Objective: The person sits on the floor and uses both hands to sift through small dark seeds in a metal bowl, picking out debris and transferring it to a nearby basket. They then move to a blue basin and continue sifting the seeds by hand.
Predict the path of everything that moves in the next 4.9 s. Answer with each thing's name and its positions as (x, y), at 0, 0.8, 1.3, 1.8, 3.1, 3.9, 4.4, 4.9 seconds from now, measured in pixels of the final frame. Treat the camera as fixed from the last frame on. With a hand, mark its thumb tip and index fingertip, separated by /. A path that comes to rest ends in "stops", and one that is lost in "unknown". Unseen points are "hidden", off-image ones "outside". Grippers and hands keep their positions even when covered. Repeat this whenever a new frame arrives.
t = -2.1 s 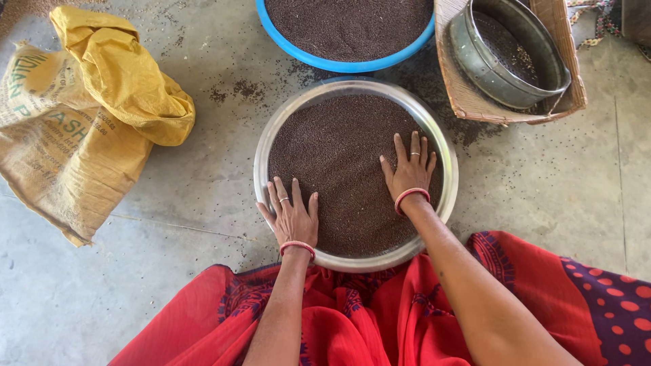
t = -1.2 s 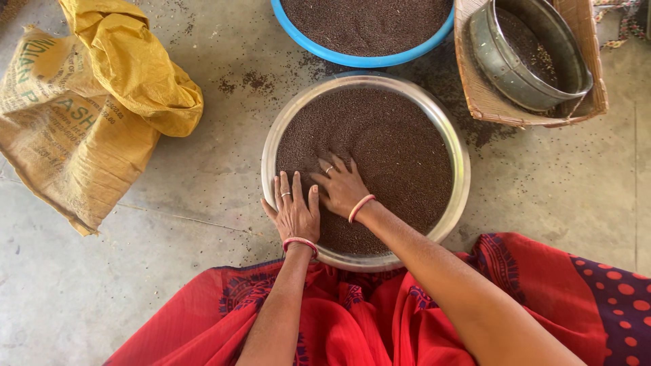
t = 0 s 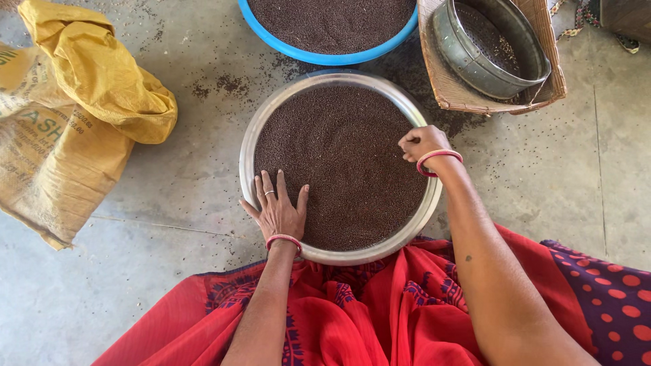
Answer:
left hand: (305, 188)/(278, 172) (328, 199)/(304, 172) (329, 199)/(305, 173) (328, 198)/(304, 174) (325, 196)/(302, 173) (325, 198)/(302, 175) stops
right hand: (399, 143)/(399, 145) (397, 156)/(397, 155) (394, 150)/(393, 151) (395, 143)/(393, 144) (413, 143)/(411, 139) (427, 90)/(421, 94) (414, 130)/(416, 129) (425, 143)/(421, 135)

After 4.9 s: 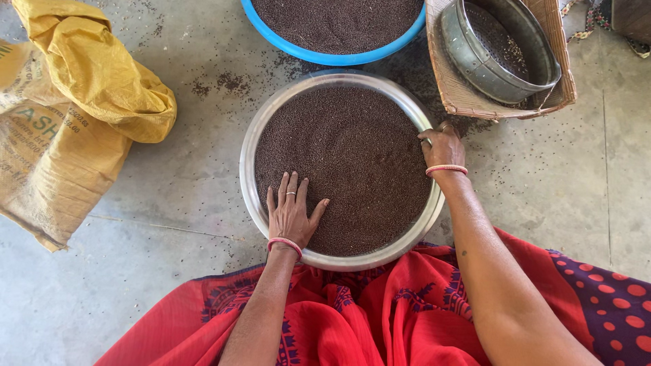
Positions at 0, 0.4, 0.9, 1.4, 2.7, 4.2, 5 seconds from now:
right hand: (424, 145)/(421, 138) (424, 139)/(422, 137) (506, 49)/(504, 46) (375, 129)/(375, 126) (390, 92)/(388, 92) (326, 161)/(324, 159) (323, 162)/(322, 158)

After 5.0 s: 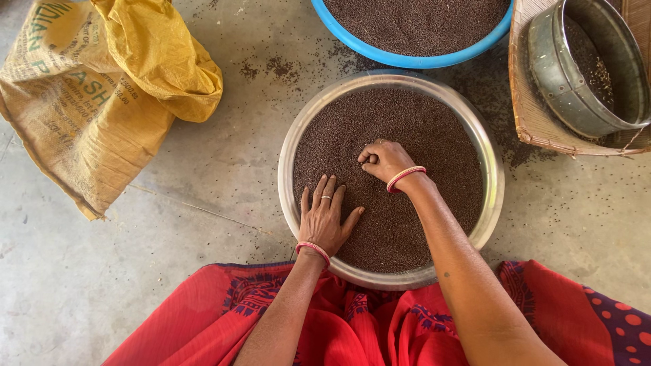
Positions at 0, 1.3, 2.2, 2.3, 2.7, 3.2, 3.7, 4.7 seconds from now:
right hand: (363, 168)/(362, 163) (371, 135)/(371, 136) (366, 129)/(365, 133) (365, 136)/(364, 138) (359, 153)/(358, 147) (370, 134)/(368, 136) (339, 141)/(341, 138) outside

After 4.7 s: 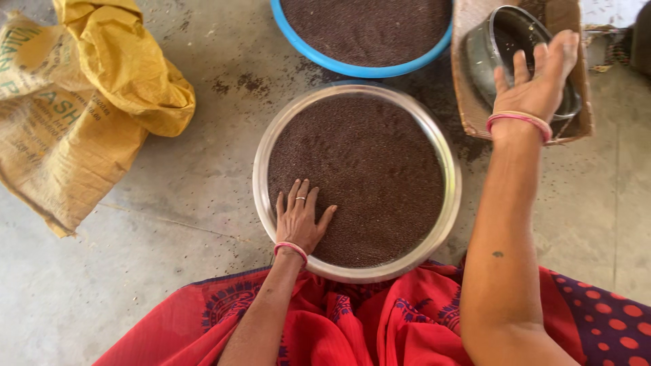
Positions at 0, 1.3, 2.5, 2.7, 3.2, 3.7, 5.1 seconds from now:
left hand: (334, 207)/(314, 187) (314, 194)/(299, 179) (318, 192)/(304, 180) (319, 192)/(303, 178) (316, 191)/(300, 176) (318, 190)/(303, 180) (320, 189)/(305, 180)
right hand: (557, 42)/(567, 34) (376, 165)/(377, 145) (382, 158)/(388, 127) (347, 158)/(349, 134) (335, 228)/(326, 206) (395, 166)/(391, 160) (416, 193)/(425, 195)

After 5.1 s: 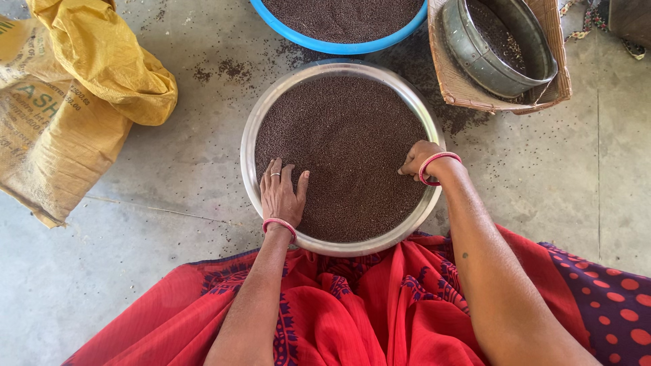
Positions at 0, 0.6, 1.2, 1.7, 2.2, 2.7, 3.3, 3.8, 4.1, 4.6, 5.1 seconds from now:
left hand: (306, 172)/(291, 164) (306, 172)/(290, 165) (315, 170)/(294, 163) (339, 171)/(314, 159) (339, 171)/(315, 160) (339, 171)/(315, 159) (339, 170)/(316, 159) (340, 168)/(316, 157) (340, 169)/(316, 157) (334, 177)/(315, 158) (333, 179)/(313, 158)
right hand: (402, 172)/(410, 174) (499, 51)/(491, 51) (407, 162)/(405, 163) (408, 176)/(401, 172) (459, 102)/(451, 101) (407, 166)/(404, 167) (406, 177)/(405, 173) (419, 144)/(417, 146) (506, 64)/(504, 58) (370, 150)/(371, 140) (370, 163)/(369, 167)

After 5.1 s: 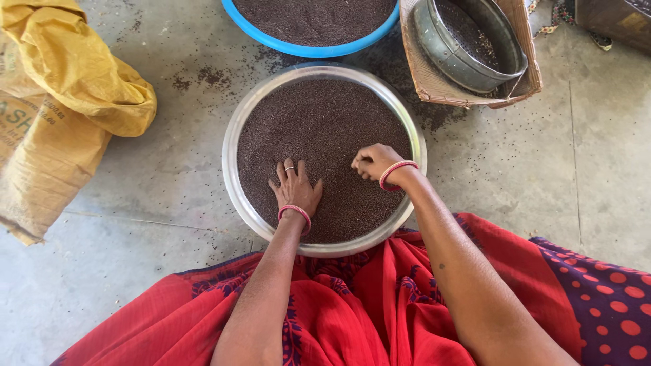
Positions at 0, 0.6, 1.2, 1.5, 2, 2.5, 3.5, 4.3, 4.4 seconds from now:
left hand: (321, 180)/(300, 160) (334, 192)/(306, 162) (337, 206)/(309, 163) (338, 205)/(309, 163) (338, 204)/(308, 163) (338, 202)/(309, 162) (332, 191)/(325, 212) (296, 122)/(300, 128) (283, 121)/(287, 124)
right hand: (356, 163)/(355, 167) (335, 176)/(333, 175) (328, 181)/(326, 180) (331, 186)/(327, 181) (328, 191)/(327, 185) (332, 171)/(332, 172) (345, 196)/(348, 210) (370, 122)/(369, 122) (383, 116)/(382, 117)

